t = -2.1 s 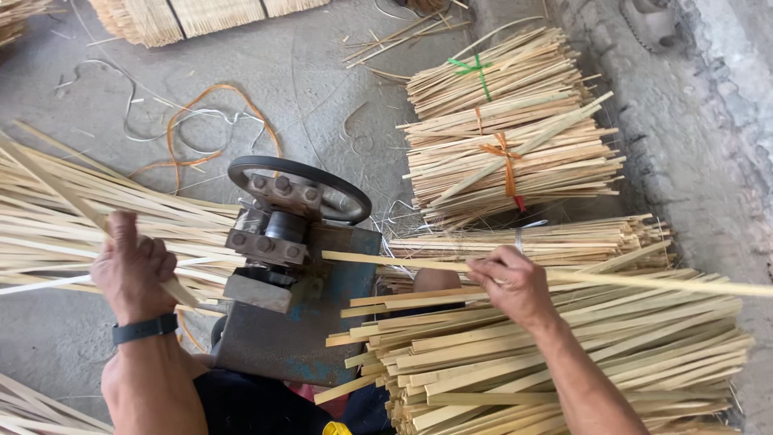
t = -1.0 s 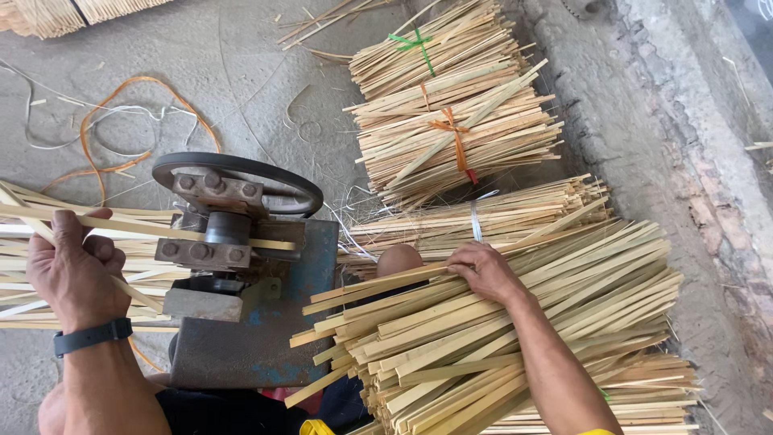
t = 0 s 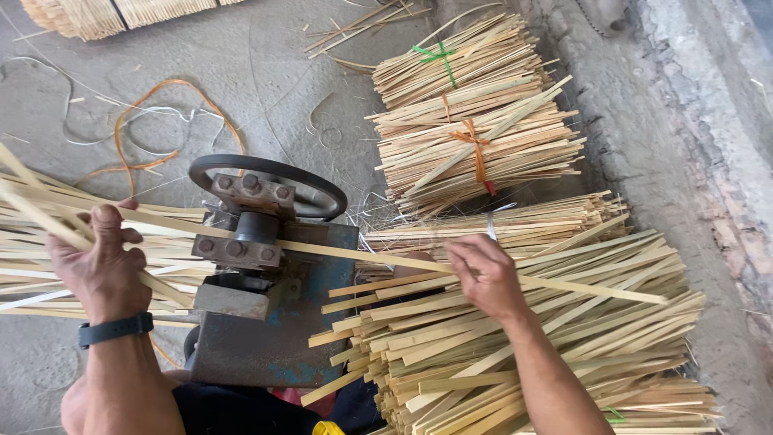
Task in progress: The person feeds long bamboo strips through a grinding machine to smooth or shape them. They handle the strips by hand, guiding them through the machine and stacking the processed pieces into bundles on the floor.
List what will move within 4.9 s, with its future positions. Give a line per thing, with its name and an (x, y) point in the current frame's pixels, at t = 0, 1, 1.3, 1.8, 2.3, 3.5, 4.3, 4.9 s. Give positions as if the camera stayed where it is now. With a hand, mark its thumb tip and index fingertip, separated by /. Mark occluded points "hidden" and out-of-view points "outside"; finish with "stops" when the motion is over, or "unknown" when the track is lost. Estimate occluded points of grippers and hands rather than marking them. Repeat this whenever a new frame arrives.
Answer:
handful of pale bamboo strips: (79, 236) (101, 242) (61, 244) (88, 225) (103, 227) (61, 228) (81, 207) (79, 200)
long bamboo strip: hidden (550, 333) (539, 279) (363, 253) (179, 221) hidden hidden hidden
long bamboo strip: hidden hidden hidden hidden hidden (522, 265) (307, 245) (60, 204)
left hand: (105, 209)/(89, 218) (88, 203)/(85, 207) (35, 210)/(49, 221) (131, 201)/(117, 205) (117, 198)/(108, 197) (82, 207)/(95, 222) (117, 199)/(126, 211) (120, 197)/(125, 207)
right hand: (449, 258)/(445, 248) (502, 337)/(495, 324) (432, 275)/(422, 266) (399, 279)/(391, 273) (467, 273)/(460, 263) (402, 259)/(404, 256) (465, 253)/(465, 248) (500, 304)/(497, 297)

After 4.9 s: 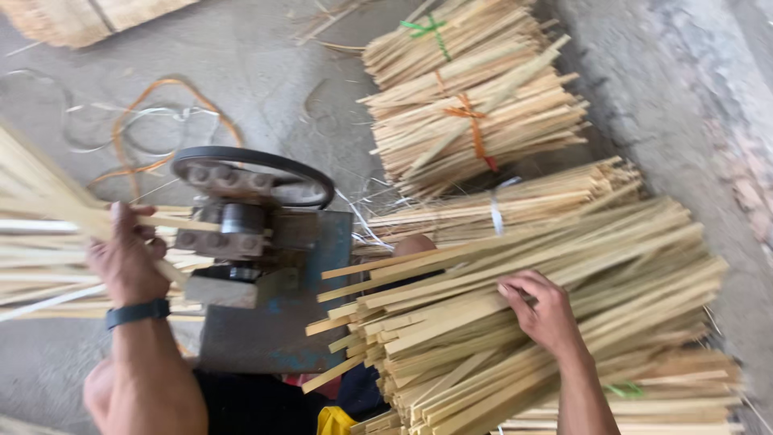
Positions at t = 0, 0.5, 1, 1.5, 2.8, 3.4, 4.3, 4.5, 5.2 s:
large loose bundle of greenish bamboo strips: (525, 312) (525, 312) (525, 312) (570, 312) (740, 339) (566, 318) (548, 320) (549, 326) (523, 337)
handful of pale bamboo strips: (79, 208) outside hidden hidden hidden hidden hidden hidden hidden
left hand: (117, 202)/(124, 212) outside outside (511, 268)/(491, 205) (557, 328)/(559, 264) (505, 293)/(468, 253) (506, 302)/(467, 263) (511, 310)/(469, 264) (482, 329)/(441, 289)
right hand: (505, 287)/(502, 281) (524, 309)/(524, 304) unknown

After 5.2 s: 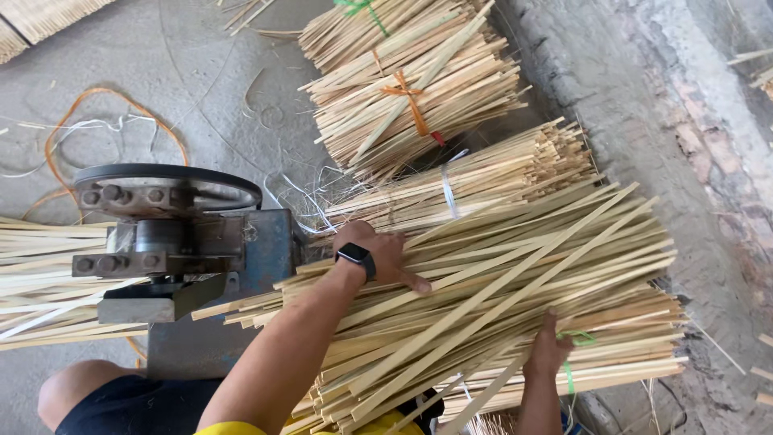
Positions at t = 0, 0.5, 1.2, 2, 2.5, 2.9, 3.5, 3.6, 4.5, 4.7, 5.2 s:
large loose bundle of greenish bamboo strips: (471, 296) (460, 291) (450, 301) stops
handful of pale bamboo strips: hidden hidden (474, 219) (204, 252) (55, 251) (15, 288) outside outside outside outside outside
long bamboo strip: hidden (467, 261) (467, 261) (467, 261) (464, 265) (447, 261) (438, 252) (384, 251) outside hidden hidden
long bamboo strip: hidden hidden hidden hidden hidden hidden hidden hidden (457, 244) (465, 245) (278, 247)
left hand: (427, 294)/(390, 262) (338, 248)/(338, 244) (289, 258)/(280, 241) (47, 257)/(57, 250) (43, 252)/(46, 247) outside (39, 266)/(57, 267) (47, 258)/(64, 260) (15, 251)/(38, 250) outside/(17, 252) (13, 252)/(33, 258)
right hand: (548, 307)/(561, 325) (446, 226)/(449, 211) (404, 228)/(407, 225) (441, 223)/(438, 217) (446, 284)/(444, 269) (444, 267)/(440, 260) (343, 260)/(338, 252) (334, 268)/(326, 255) (377, 266)/(369, 254) (332, 254)/(329, 244) (333, 301)/(333, 296)

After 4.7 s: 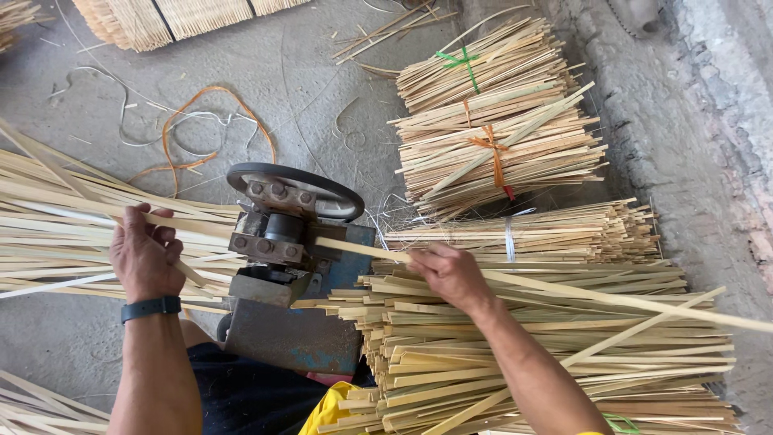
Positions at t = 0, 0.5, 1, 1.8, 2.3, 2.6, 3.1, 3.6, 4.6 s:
handful of pale bamboo strips: (97, 203) (119, 214) (122, 186) (101, 202) (119, 190) (105, 202) (81, 224) (117, 190) (89, 219)
long bamboo strip: (543, 286) (353, 250) (170, 214) hidden hidden hidden hidden hidden hidden
long bamboo strip: (574, 359) (574, 359) (555, 356) (392, 267) (189, 225) hidden hidden hidden hidden
long bamboo strip: hidden hidden hidden hidden hidden (539, 292) (477, 281) (246, 230) hidden
left hand: (126, 207)/(144, 208) (145, 208)/(154, 216) (165, 202)/(172, 208) (141, 216)/(153, 222) (162, 202)/(167, 209) (134, 203)/(142, 209) (101, 221)/(117, 224) (158, 202)/(166, 208) (104, 221)/(124, 222)
right hand: (406, 267)/(404, 257) (406, 313)/(406, 308) (517, 368)/(518, 362) (425, 289)/(425, 286) (483, 305)/(483, 298) (465, 291)/(461, 280) (379, 270)/(374, 257) (498, 321)/(499, 309) (411, 283)/(408, 273)

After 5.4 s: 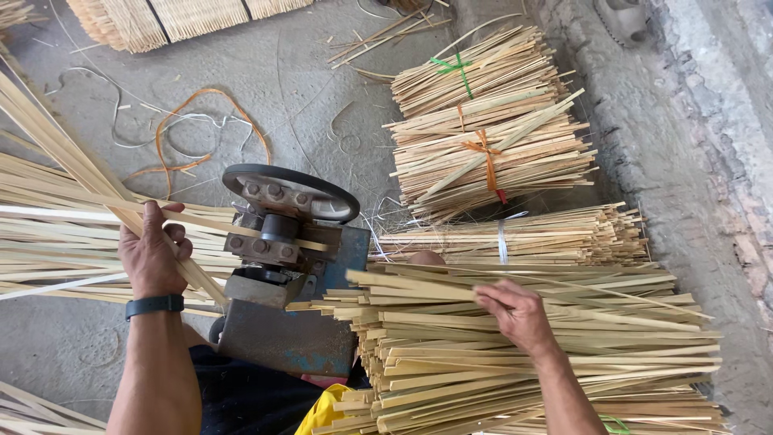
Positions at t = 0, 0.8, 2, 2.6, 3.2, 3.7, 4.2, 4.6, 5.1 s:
handful of pale bamboo strips: (106, 193) (101, 219) (95, 221) (130, 212) (101, 211) (95, 231) (129, 202) (111, 206) (92, 216)
long bamboo strip: (531, 302) (361, 262) hidden hidden hidden hidden hidden hidden hidden
long bamboo strip: hidden hidden (538, 296) (263, 246) (95, 213) hidden hidden hidden hidden
long bamboo strip: hidden hidden hidden hidden (557, 280) (362, 262) (183, 224) (93, 216) hidden
long bamboo strip: hidden hidden hidden hidden hidden hidden (516, 259) (552, 273) (508, 279)
left hand: (146, 203)/(152, 210) (134, 219)/(137, 222) (106, 216)/(124, 218) (168, 211)/(151, 207) (127, 209)/(128, 212) (120, 223)/(117, 229) (168, 207)/(158, 207) (140, 205)/(140, 209) (128, 216)/(126, 216)
right hand: (478, 301)/(474, 295) (480, 279)/(486, 259) (417, 274)/(412, 267) (504, 272)/(499, 263) (473, 270)/(470, 268) (440, 256)/(436, 248) (483, 262)/(482, 257) (485, 274)/(481, 264) (426, 283)/(419, 270)

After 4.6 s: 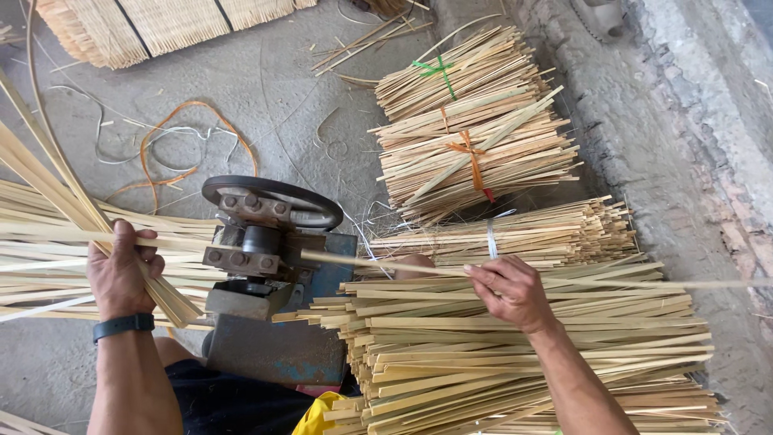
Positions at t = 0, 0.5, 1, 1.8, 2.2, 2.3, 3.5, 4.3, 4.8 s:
handful of pale bamboo strips: (91, 224) (71, 235) (92, 222) (72, 217) (44, 240) (43, 246) (100, 226) (109, 227) (77, 255)
long bamboo strip: (537, 280) (493, 288) (241, 243) hidden hidden hidden hidden hidden hidden
long bamboo strip: hidden hidden hidden hidden hidden hidden (328, 267) (103, 227) hidden
long bamboo strip: hidden hidden hidden hidden hidden hidden hidden (504, 282) (528, 287)
left hand: (120, 221)/(121, 225) (108, 233)/(107, 233) (140, 228)/(136, 228) (132, 232)/(138, 234) (90, 242)/(99, 243) (82, 242)/(92, 245) (154, 230)/(154, 232) (146, 224)/(147, 226) (100, 230)/(103, 239)
right hand: (471, 282)/(467, 272) (412, 293)/(404, 280) (475, 296)/(487, 266) (486, 290)/(484, 278) (484, 289)/(482, 287) (483, 289)/(481, 285) (464, 276)/(462, 266) (484, 281)/(481, 282) (444, 278)/(443, 273)

